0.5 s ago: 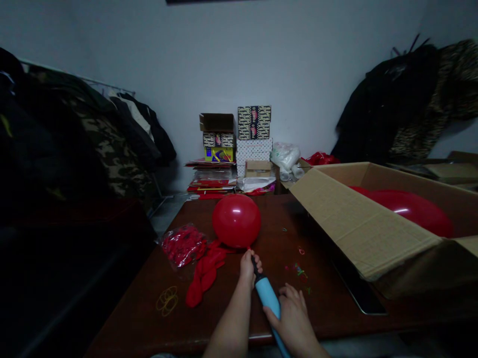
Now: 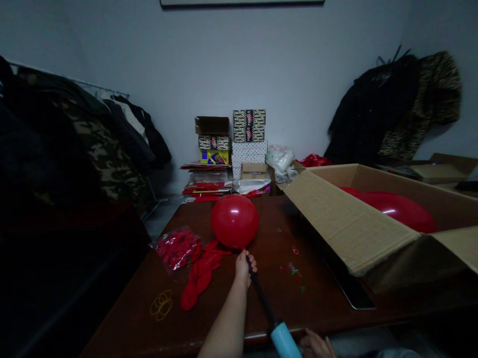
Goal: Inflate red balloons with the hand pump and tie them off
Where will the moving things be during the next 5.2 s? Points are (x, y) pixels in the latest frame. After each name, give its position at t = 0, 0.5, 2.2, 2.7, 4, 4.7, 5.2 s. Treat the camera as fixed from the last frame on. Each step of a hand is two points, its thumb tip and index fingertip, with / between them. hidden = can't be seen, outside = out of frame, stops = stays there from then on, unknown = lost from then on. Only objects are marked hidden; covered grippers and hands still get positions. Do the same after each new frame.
blue and black hand pump: (279, 329) (274, 317) (277, 318) (259, 289) (276, 316) (258, 289) (271, 317)

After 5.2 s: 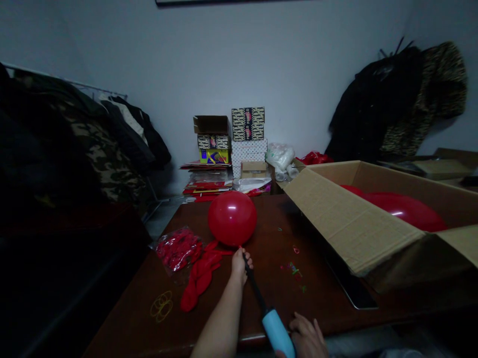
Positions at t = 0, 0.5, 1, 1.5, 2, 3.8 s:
blue and black hand pump: (271, 317) (271, 318) (257, 285) (264, 294) (281, 318) (280, 322)

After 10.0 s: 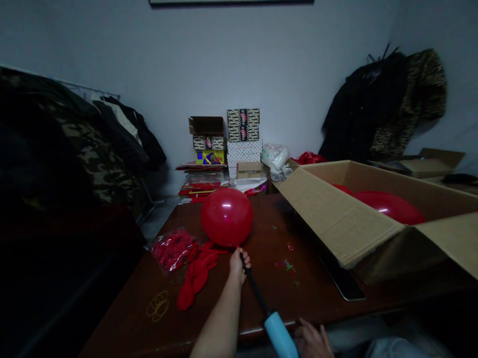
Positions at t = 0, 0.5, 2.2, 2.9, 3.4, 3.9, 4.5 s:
blue and black hand pump: (273, 319) (270, 312) (265, 307) (255, 290) (276, 319) (267, 298) (256, 288)

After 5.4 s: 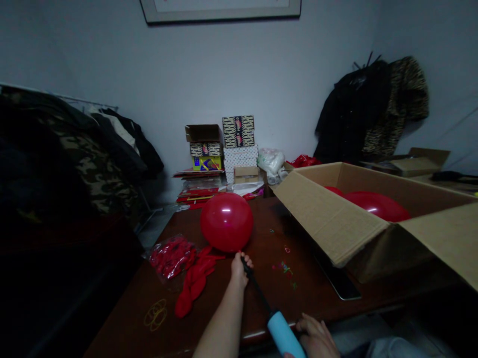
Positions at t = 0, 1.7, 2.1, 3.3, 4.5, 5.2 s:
blue and black hand pump: (276, 319) (274, 317) (262, 296) (276, 318) (263, 301) (270, 309)
right hand: (286, 352)/(295, 352) (283, 351)/(292, 347) (267, 306)/(273, 306) (288, 356)/(297, 351) (268, 316)/(276, 313) (278, 332)/(285, 327)

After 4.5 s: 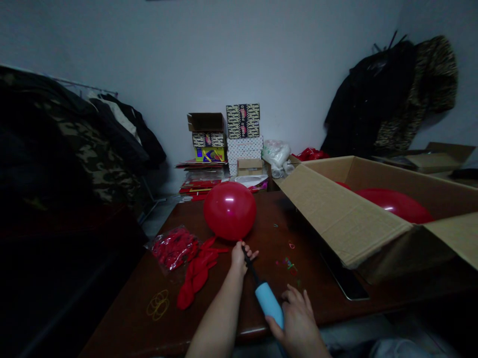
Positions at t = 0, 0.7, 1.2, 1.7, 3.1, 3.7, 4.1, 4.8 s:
blue and black hand pump: (267, 297) (273, 306) (255, 283) (268, 302) (255, 285) (275, 316) (272, 313) (252, 283)
right hand: (272, 314)/(279, 310) (282, 332)/(288, 325) (254, 284)/(262, 281) (274, 322)/(281, 314) (254, 290)/(262, 284) outside/(290, 340) (279, 348)/(286, 335) (252, 287)/(260, 280)

